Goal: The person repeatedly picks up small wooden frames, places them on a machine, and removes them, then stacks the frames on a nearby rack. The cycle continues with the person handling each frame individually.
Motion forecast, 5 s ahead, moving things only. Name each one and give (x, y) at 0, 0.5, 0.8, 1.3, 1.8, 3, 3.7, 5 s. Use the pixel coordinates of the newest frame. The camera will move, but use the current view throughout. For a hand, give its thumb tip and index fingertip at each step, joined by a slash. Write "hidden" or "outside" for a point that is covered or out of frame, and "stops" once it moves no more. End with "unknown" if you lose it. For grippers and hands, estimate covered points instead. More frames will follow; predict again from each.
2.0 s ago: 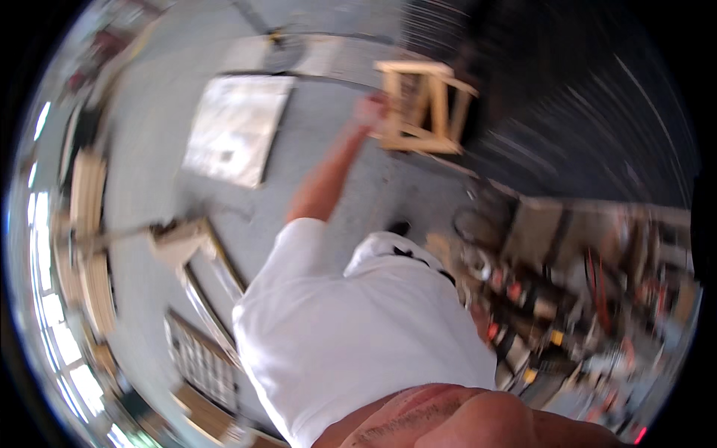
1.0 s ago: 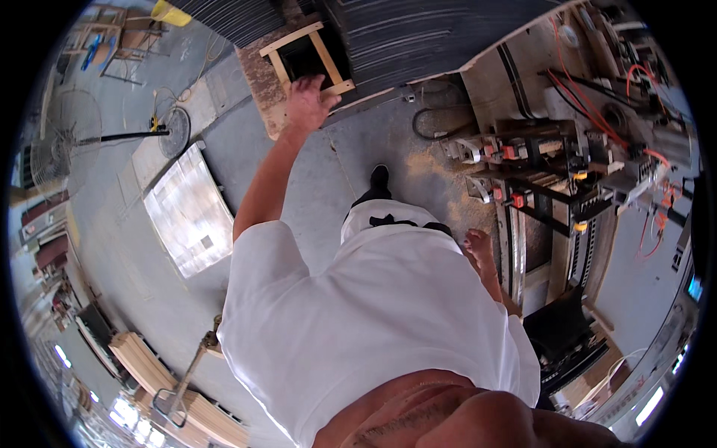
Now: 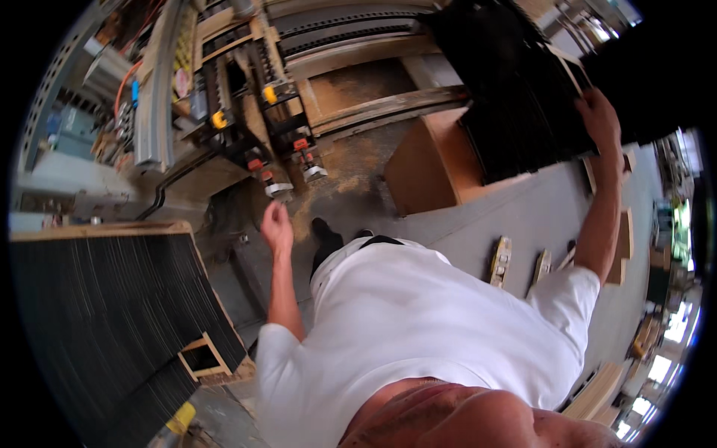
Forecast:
small wooden frame: (227, 36) (227, 36) (225, 44) (235, 106) (234, 167) (247, 214) (224, 380) (195, 367)
small wooden frame: (574, 76) (532, 32) (384, 13) (237, 48) (224, 45) (218, 40) (178, 85) hidden
left hand: (282, 207)/(276, 202) (226, 60)/(230, 66) (223, 56)/(229, 57) (247, 137)/(253, 136) (252, 203)/(257, 201) (270, 238)/(274, 238) (245, 391)/(244, 385) (224, 344)/(209, 345)
right hand: (580, 97)/(586, 94) (546, 74)/(547, 61) (407, 55)/(403, 43) (258, 65)/(251, 61) (237, 59)/(228, 60) (234, 51)/(227, 49) (243, 205)/(236, 206) (350, 208)/(346, 202)

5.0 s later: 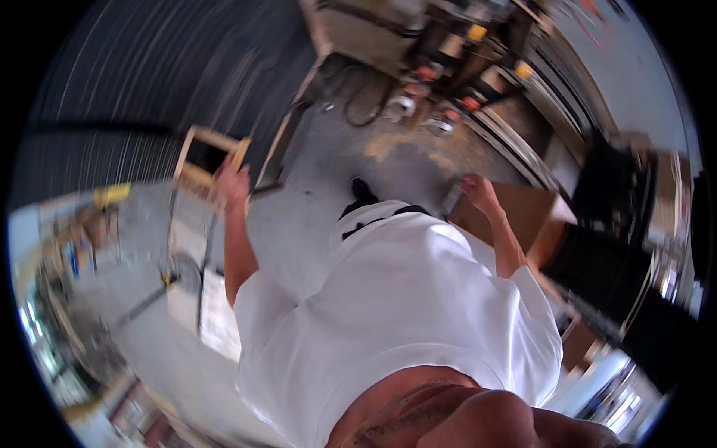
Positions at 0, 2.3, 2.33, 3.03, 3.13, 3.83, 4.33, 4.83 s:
small wooden frame: hidden (504, 58) (501, 62) (449, 93) (447, 94) (431, 115) (388, 134) (252, 204)
small wooden frame: hidden (513, 4) (513, 4) outside outside outside outside outside
left hand: (248, 167)/(234, 154) (460, 85)/(462, 89) (457, 89)/(459, 93) (426, 119)/(425, 123) (425, 120)/(424, 123) (418, 136)/(416, 141) (379, 161)/(375, 159) (246, 232)/(250, 227)
right hand: (466, 184)/(465, 177) (508, 21)/(505, 12) (508, 22)/(504, 13) (511, 10)/(506, 3) (512, 7)/(507, 1) (509, 6)/outside (509, 4)/outside (503, 37)/(499, 29)

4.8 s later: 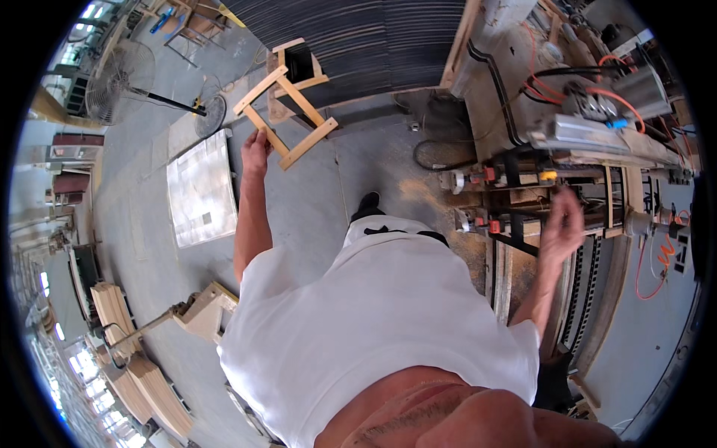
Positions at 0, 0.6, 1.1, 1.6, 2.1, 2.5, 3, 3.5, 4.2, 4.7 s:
small wooden frame: (286, 116) (305, 68) (297, 71) stops
small wooden frame: (616, 199) (616, 199) (616, 199) (616, 199) (616, 199) (616, 199) (595, 202) (523, 199) (455, 177) (434, 162)
small wooden frame: outside outside outside outside outside (544, 411) (603, 266) (611, 197) (619, 188) (619, 186)
left hand: (263, 129)/(270, 129) (286, 72)/(285, 71) (359, 145)/(364, 145) (416, 214)/(418, 214) (488, 218)/(485, 221) (599, 192)/(592, 193) (573, 200)/(571, 205) (483, 192)/(483, 198) (430, 181)/(429, 184) (407, 171)/(408, 170)
right hand: (560, 198)/(563, 190) (424, 252)/(429, 247) (473, 284)/(489, 279) outside outside (505, 424)/(518, 423) (582, 276)/(588, 271) (596, 203)/(599, 194) (605, 200)/(607, 191) (605, 199)/(609, 192)

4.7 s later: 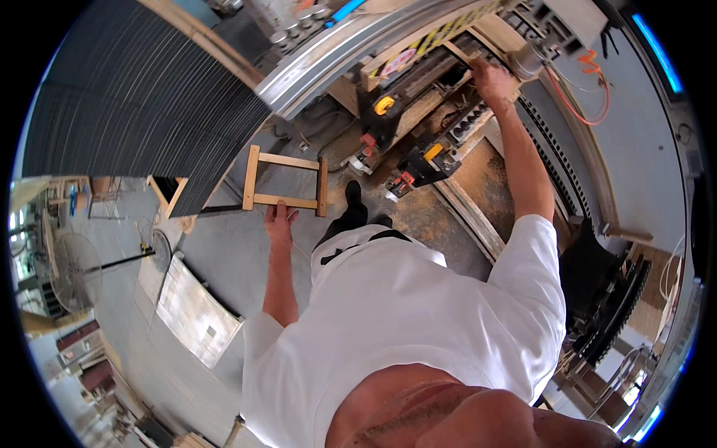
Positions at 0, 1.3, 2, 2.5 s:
small wooden frame: (286, 181) (163, 182) (159, 183) (163, 191)
small wooden frame: (475, 48) (484, 63) stops
left hand: (281, 201)/(284, 199) (169, 185)/(164, 185) (187, 191)/(179, 180) (282, 204)/(282, 194)
right hand: (475, 72)/(474, 62) (336, 236)/(340, 228) (362, 257)/(366, 250) (506, 414)/(522, 416)

